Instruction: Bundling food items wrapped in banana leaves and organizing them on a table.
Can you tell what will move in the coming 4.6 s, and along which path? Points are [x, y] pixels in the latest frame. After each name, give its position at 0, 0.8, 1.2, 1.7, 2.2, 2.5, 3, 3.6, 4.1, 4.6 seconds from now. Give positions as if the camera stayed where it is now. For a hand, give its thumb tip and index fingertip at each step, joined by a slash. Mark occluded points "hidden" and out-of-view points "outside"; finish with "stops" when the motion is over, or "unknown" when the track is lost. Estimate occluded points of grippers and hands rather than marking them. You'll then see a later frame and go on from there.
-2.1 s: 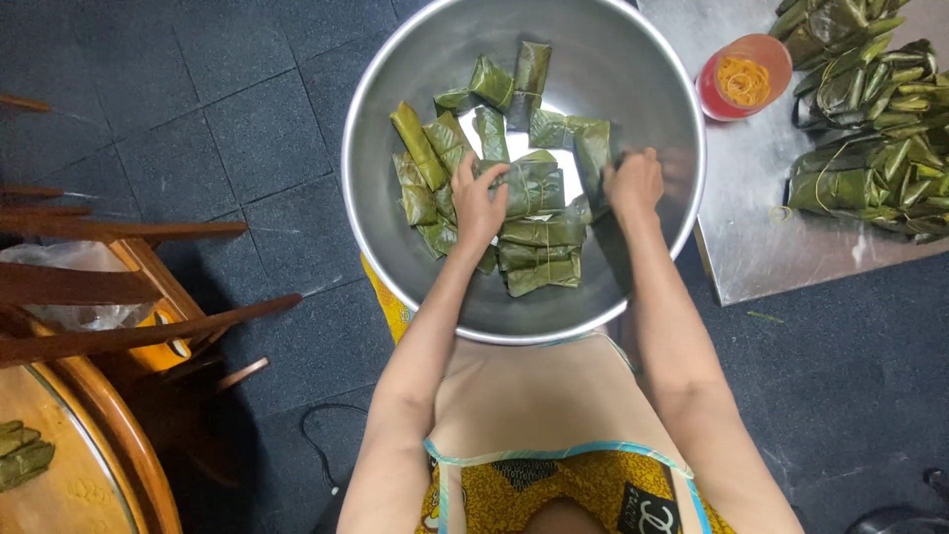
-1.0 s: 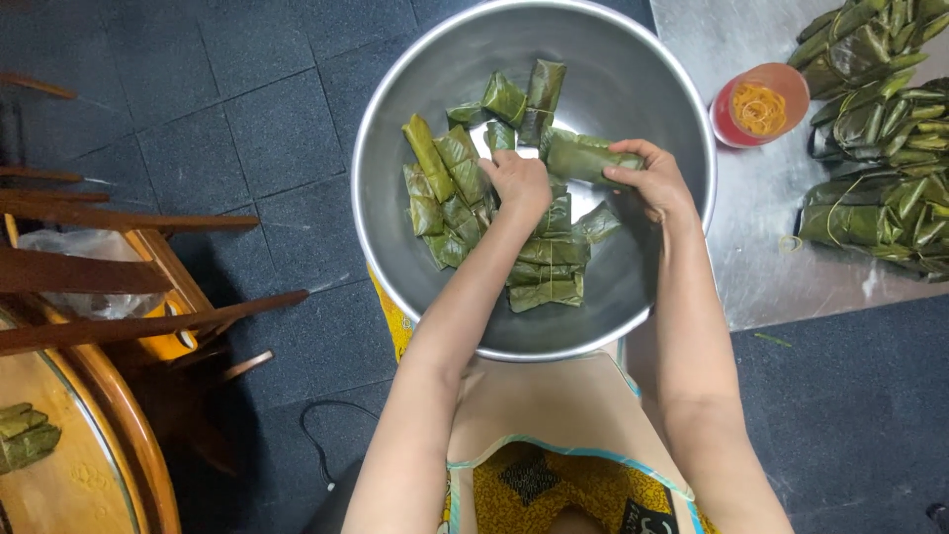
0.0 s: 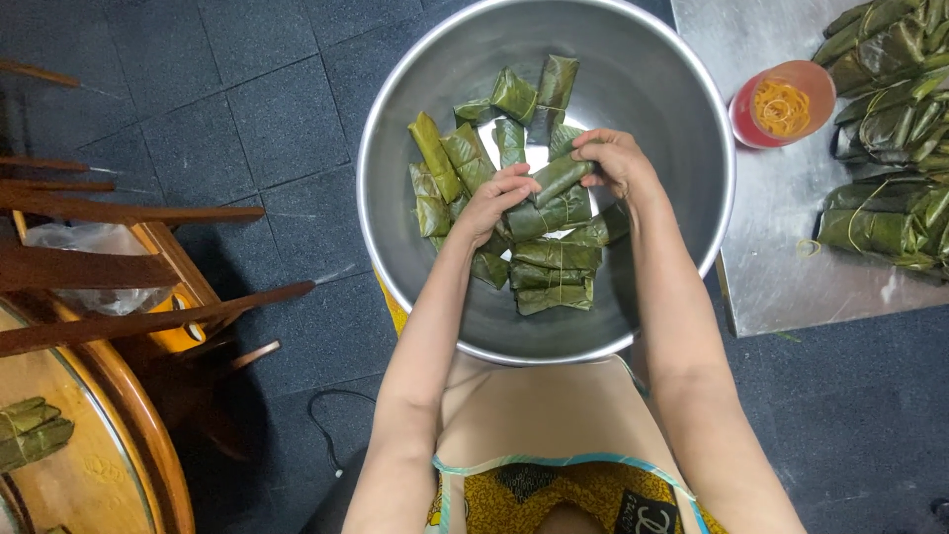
large banded bundle of banana leaf packets: [546, 214] [541, 192] [541, 185] [506, 193] [532, 242] [528, 260] [517, 276] [510, 254] [505, 277] [500, 298]
green banana leaf packet: [560, 177] [536, 168] [535, 166] hidden hidden hidden hidden hidden hidden hidden
left hand: [531, 187]/[538, 181] [533, 193]/[530, 159] [530, 183]/[504, 151] [447, 177]/[491, 158] [506, 207]/[535, 202] [490, 228]/[539, 221] [488, 240]/[527, 232] [462, 240]/[494, 232] [439, 245]/[487, 227] [456, 248]/[492, 211]
right hand: [573, 153]/[575, 143] [538, 150]/[556, 130] [580, 126]/[568, 137] [505, 228]/[515, 171] [515, 291]/[499, 217] [504, 286]/[512, 212] [487, 318]/[493, 243] [561, 344]/[576, 288] [528, 370]/[528, 335] [509, 391]/[505, 325]

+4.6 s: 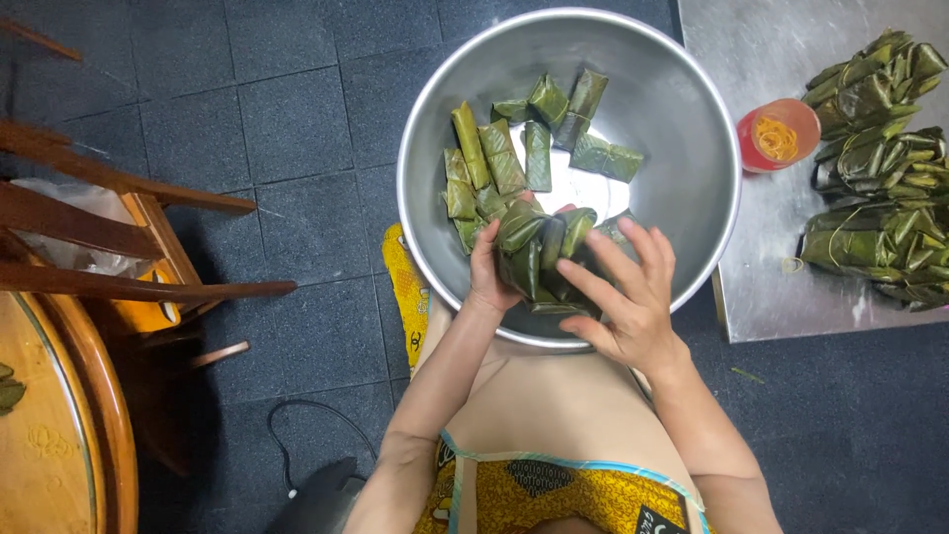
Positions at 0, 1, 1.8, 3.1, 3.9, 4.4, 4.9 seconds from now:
large banded bundle of banana leaf packets: [544, 255] [457, 279] [572, 185] [565, 183] [575, 202] stops
flat green banana leaf packet: [607, 159] [597, 152] [659, 159] [604, 192] [627, 171] [617, 166] [587, 170]
left hand: [500, 213]/[532, 187] [405, 264]/[427, 236] [558, 169]/[534, 153] [562, 155]/[564, 157] [567, 194]/[578, 190] [578, 178]/[580, 167] [587, 166]/[572, 159]
right hand: [560, 329]/[561, 267] [615, 166]/[635, 132] [652, 191]/[666, 162] [632, 178]/[625, 173] [651, 164]/[661, 151] [630, 158]/[640, 144] [580, 166]/[588, 152]

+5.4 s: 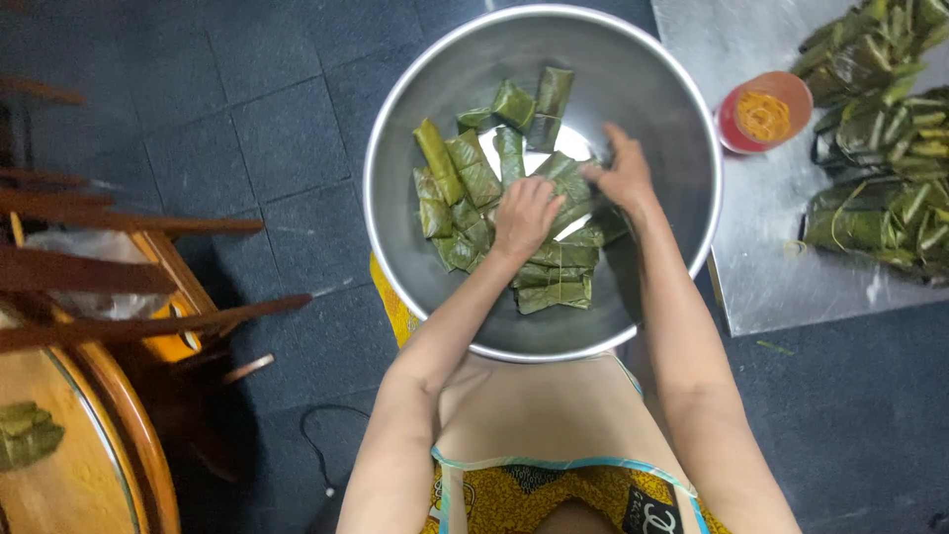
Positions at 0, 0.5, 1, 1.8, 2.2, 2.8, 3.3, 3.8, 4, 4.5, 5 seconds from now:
large banded bundle of banana leaf packets: [560, 193] [553, 221] [559, 208] [568, 191] [566, 201] [567, 205] [560, 202] [555, 203] [560, 198] [548, 177] [518, 273]
dark long banana leaf packet: [550, 107] [559, 97] [565, 100] [577, 143] [567, 167] [567, 175] [552, 180] [547, 180] [550, 176] hidden hidden
left hand: [567, 198]/[554, 189] [563, 208]/[560, 195] [577, 202]/[558, 193] [555, 189]/[520, 183] [553, 172]/[528, 175] [559, 166]/[539, 175] [548, 162]/[542, 156] [553, 174]/[543, 164] [543, 171]/[535, 166] [515, 206]/[505, 151] [460, 226]/[521, 196]
right hand: [580, 171]/[603, 129] [538, 127]/[557, 124] [554, 99]/[588, 72] [599, 147]/[590, 107] [594, 161]/[581, 142] [597, 172]/[579, 161] [550, 161]/[557, 147] [552, 151]/[546, 147] [594, 142]/[606, 142] [602, 200]/[672, 94] [507, 304]/[539, 229]

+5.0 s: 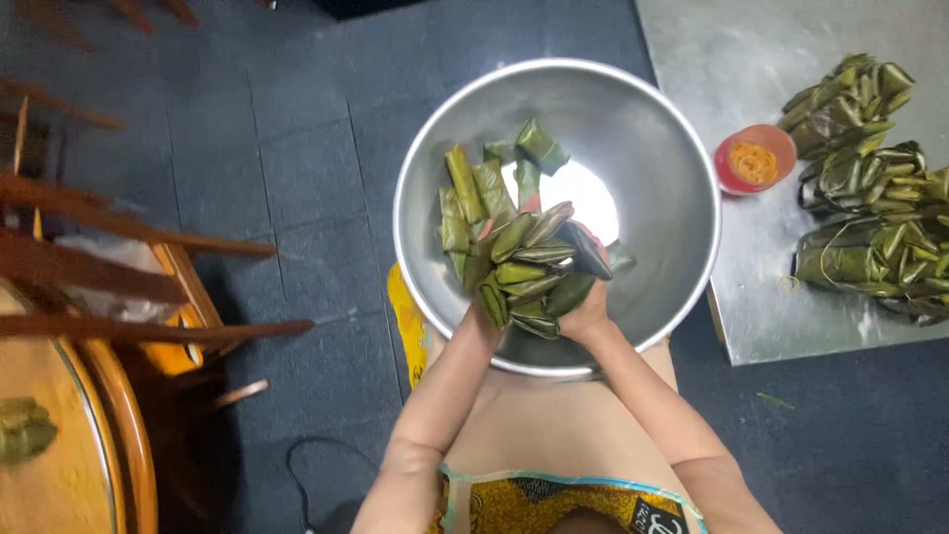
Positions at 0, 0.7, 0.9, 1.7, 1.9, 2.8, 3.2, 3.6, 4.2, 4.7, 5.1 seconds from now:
large banded bundle of banana leaf packets: [537, 270] [530, 300] [529, 312] [533, 316] [535, 312] [533, 301] [528, 286] [532, 270] [523, 277] [518, 288] [522, 288]
left hand: [486, 225]/[541, 204] [466, 262]/[514, 232] [468, 268]/[524, 236] [487, 268]/[542, 247] [492, 266]/[544, 249] [484, 261]/[531, 237] [480, 260]/[515, 230] [468, 253]/[515, 226] [459, 254]/[503, 235] [464, 259]/[505, 227] [465, 261]/[505, 227]
right hand: [525, 298]/[558, 228] [610, 289]/[603, 263] [546, 307]/[547, 275] [553, 297]/[529, 272] [545, 318]/[531, 267] [535, 323]/[535, 256] [539, 285]/[531, 245] [504, 360]/[502, 307] [526, 362]/[523, 329] [512, 367]/[532, 339] [505, 368]/[518, 329]

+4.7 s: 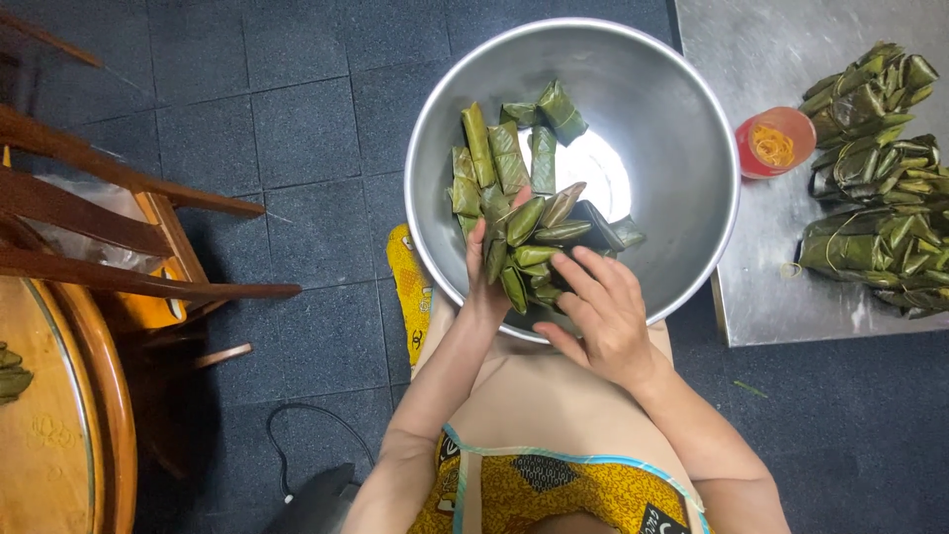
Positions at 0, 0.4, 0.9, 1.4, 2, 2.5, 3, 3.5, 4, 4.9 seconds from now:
large banded bundle of banana leaf packets: [540, 249] [543, 250] [546, 241] [545, 239] [538, 250] [605, 266] [665, 276] [816, 255] [789, 234] [790, 225]
left hand: [483, 217]/[525, 189] [482, 221]/[523, 190] [482, 223]/[516, 187] [484, 222]/[517, 184] [483, 219]/[515, 191] [541, 235]/[555, 207] [613, 244]/[624, 216] [566, 199]/[607, 197] [437, 243]/[455, 229] [565, 280]/[529, 257]
right hand: [533, 325]/[555, 299] [525, 327]/[541, 288] [522, 310]/[549, 250] [516, 309]/[543, 238] [549, 295]/[581, 217] [596, 285]/[637, 213] [649, 326]/[691, 249] [805, 260]/[875, 235] [757, 253]/[788, 211] [569, 291]/[564, 225]

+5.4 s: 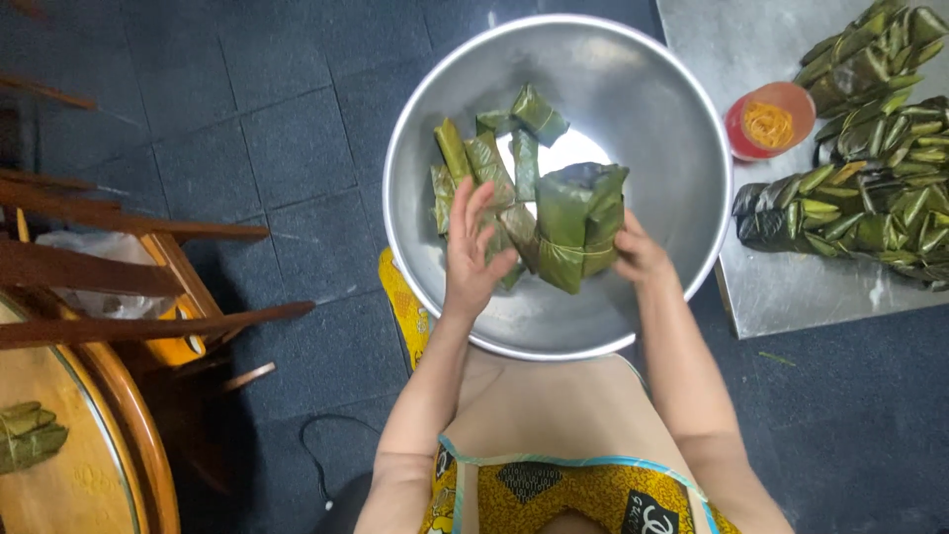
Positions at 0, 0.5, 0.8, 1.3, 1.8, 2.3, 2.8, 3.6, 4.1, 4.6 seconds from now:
banded bundle of banana leaf packets: [578, 224] [551, 267] [551, 296] [581, 264] [507, 257] [503, 287] [499, 298] [528, 305] stops
left hand: [520, 250]/[465, 177] [571, 318]/[504, 223] [560, 350]/[521, 255] [485, 300]/[455, 216] [440, 235]/[498, 213] [454, 248]/[510, 210] [457, 258]/[516, 213] [473, 265]/[534, 223] [491, 261]/[550, 230] [489, 247]/[539, 244]
right hand: [605, 233]/[584, 187] [519, 315]/[612, 200] [547, 349]/[588, 239] [632, 273]/[626, 193] [572, 312]/[603, 253] [572, 318]/[559, 295] [566, 346]/[528, 290] [545, 300]/[571, 309] [562, 296]/[537, 321] [555, 289]/[540, 315]

